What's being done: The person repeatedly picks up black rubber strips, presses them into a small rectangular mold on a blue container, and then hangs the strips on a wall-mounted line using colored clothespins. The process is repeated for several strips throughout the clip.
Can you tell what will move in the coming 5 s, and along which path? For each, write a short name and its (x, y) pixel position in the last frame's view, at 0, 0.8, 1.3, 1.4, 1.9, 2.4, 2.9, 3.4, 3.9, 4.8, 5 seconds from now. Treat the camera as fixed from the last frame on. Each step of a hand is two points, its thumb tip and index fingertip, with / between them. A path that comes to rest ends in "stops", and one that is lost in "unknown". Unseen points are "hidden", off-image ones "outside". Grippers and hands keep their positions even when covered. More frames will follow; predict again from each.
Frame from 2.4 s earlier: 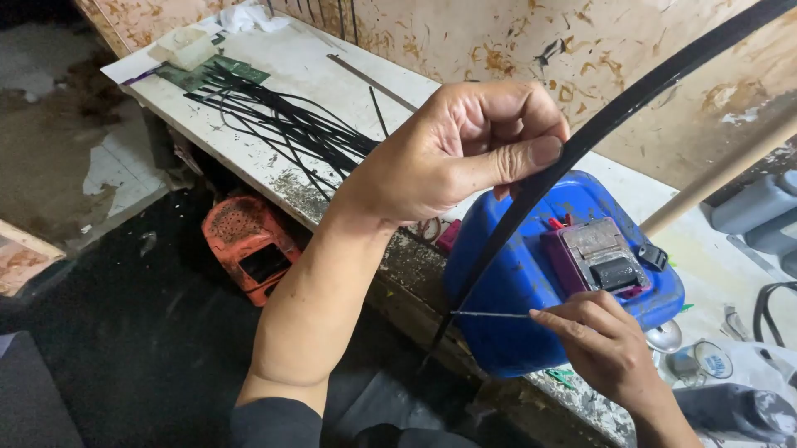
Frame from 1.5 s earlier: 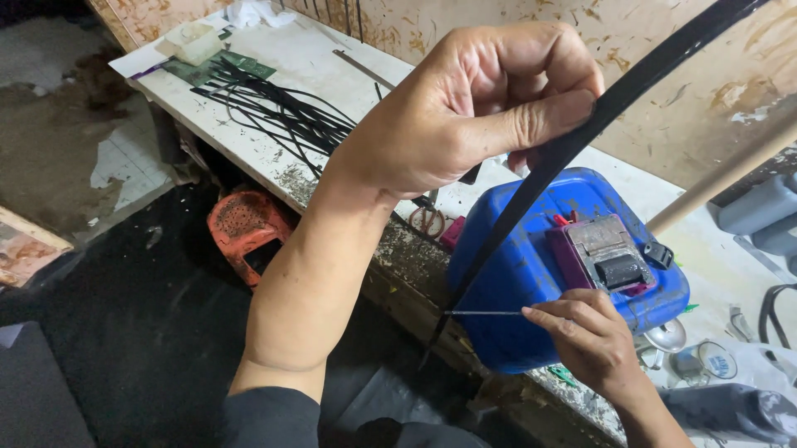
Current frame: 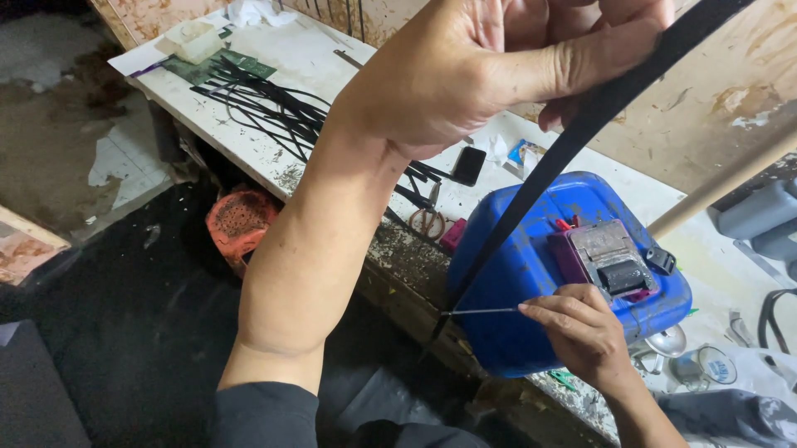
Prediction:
black rubber strip: (579, 134) (583, 142) (574, 136) (570, 133) (535, 129) (493, 144) (452, 301) (457, 320) (463, 325) (385, 292) (327, 281)
thin metal rod: (488, 311) (496, 309) (512, 288) (511, 284) (493, 316) (666, 346) (626, 384) (586, 385) (573, 386) hidden hidden
left hand: (641, 45)/(647, 40) (636, 61)/(666, 35) (626, 73)/(598, 92) (616, 78)/(594, 95) (593, 30)/(613, 18) (526, 79)/(526, 89) (441, 315)/(434, 313) (446, 336)/(439, 339) (455, 338)/(448, 343) (371, 299)/(367, 307) (315, 292)/(313, 302)
right hand: (543, 316)/(524, 314) (548, 316)/(538, 309) (569, 295)/(561, 297) (570, 293)/(561, 294) (543, 329)/(532, 322) (693, 349)/(690, 343) (621, 397)/(624, 398) (590, 399)/(592, 401) (577, 400)/(577, 401) unknown

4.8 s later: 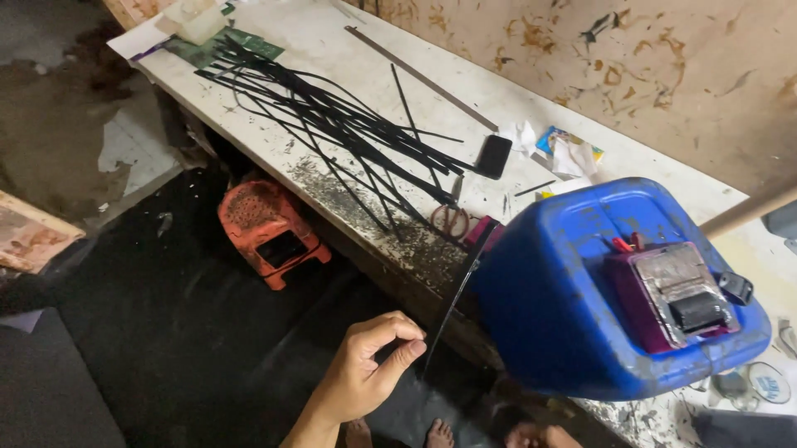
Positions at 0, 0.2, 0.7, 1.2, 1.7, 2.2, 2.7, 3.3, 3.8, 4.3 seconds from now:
black rubber strip: (438, 333) (374, 321) (242, 294) (159, 246) (105, 233) (45, 192) (2, 192) outside outside outside
left hand: (423, 343)/(419, 351) (361, 336)/(358, 344) (234, 309)/(236, 320) (147, 260)/(167, 244) (132, 255)/(125, 260) (101, 211)/(90, 226) (92, 218)/(83, 242) (47, 224)/(45, 242) outside outside

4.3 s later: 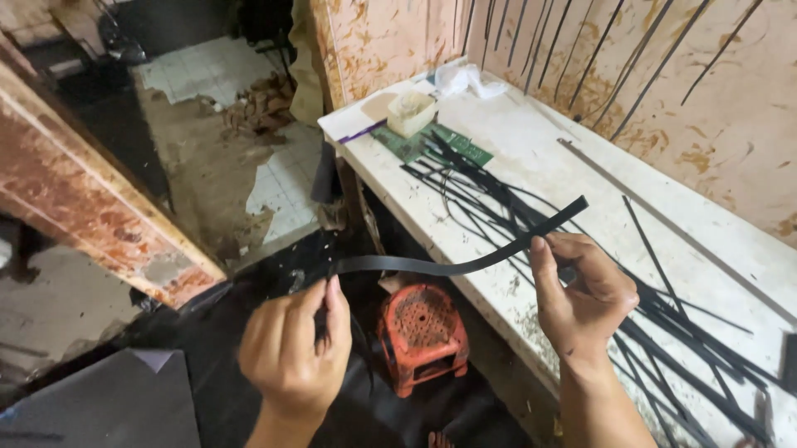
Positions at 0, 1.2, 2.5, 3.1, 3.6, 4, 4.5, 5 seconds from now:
black rubber strip: (367, 263) outside outside outside outside outside outside outside
left hand: (333, 281)/(325, 286) outside outside outside outside outside outside outside
right hand: (542, 239)/(546, 251) outside outside outside outside outside outside outside

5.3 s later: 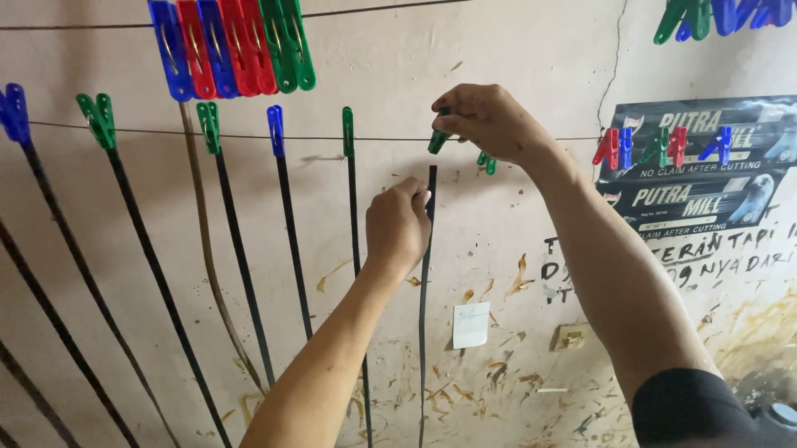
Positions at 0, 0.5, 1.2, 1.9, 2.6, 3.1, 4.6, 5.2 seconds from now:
green clothespin: (440, 132) (431, 142) (430, 145) (407, 143) (414, 134) hidden hidden hidden
left hand: (420, 193)/(424, 193) (415, 189)/(422, 187) (415, 193)/(425, 188) (415, 234)/(414, 228) outside outside outside outside
right hand: (440, 126)/(437, 115) (424, 124)/(425, 125) (413, 128)/(420, 132) (390, 126)/(399, 120) (468, 314)/(483, 332) outside outside outside

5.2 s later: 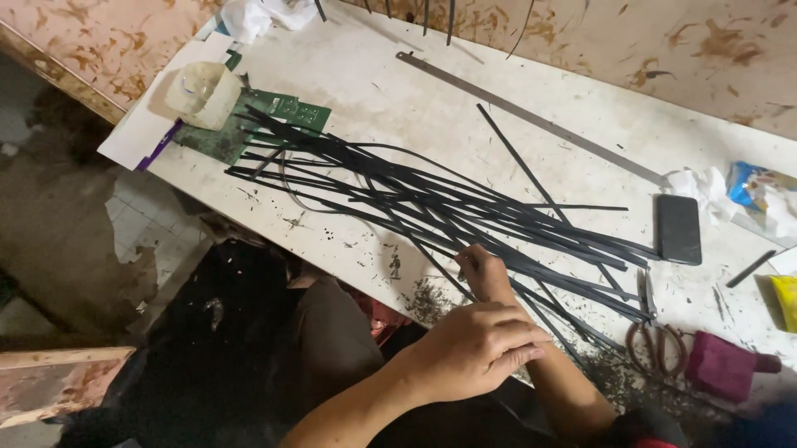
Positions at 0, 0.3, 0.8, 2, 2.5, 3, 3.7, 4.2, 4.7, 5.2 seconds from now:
black rubber strip: (467, 258) (511, 269) (603, 359) outside outside outside outside outside outside outside
left hand: (540, 351)/(552, 337) (561, 362)/(568, 344) (609, 374)/(609, 348) outside outside outside outside outside outside outside
right hand: (458, 259)/(458, 258) (534, 275)/(529, 275) (625, 367)/(613, 360) outside outside outside outside outside outside outside

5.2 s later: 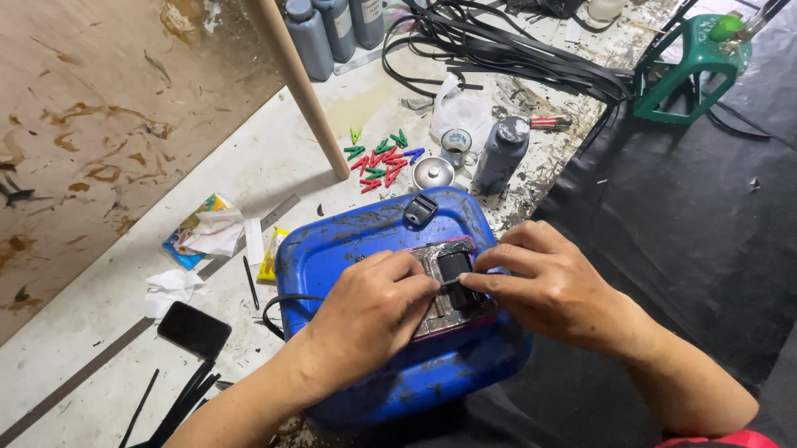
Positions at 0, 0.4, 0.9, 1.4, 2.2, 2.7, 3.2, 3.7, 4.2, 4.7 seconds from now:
black rubber strip: (284, 299) (305, 294) (461, 279) (465, 278) (464, 277) (466, 276) (468, 276) stops
right hand: (487, 283)/(466, 280) (504, 279)/(483, 276) (513, 275)/(491, 271) (515, 276)/(490, 272) (513, 280)/(486, 271) (521, 280)/(492, 269) (519, 273)/(494, 265) (519, 271)/(496, 268) (522, 273)/(495, 268) (514, 273)/(495, 270)

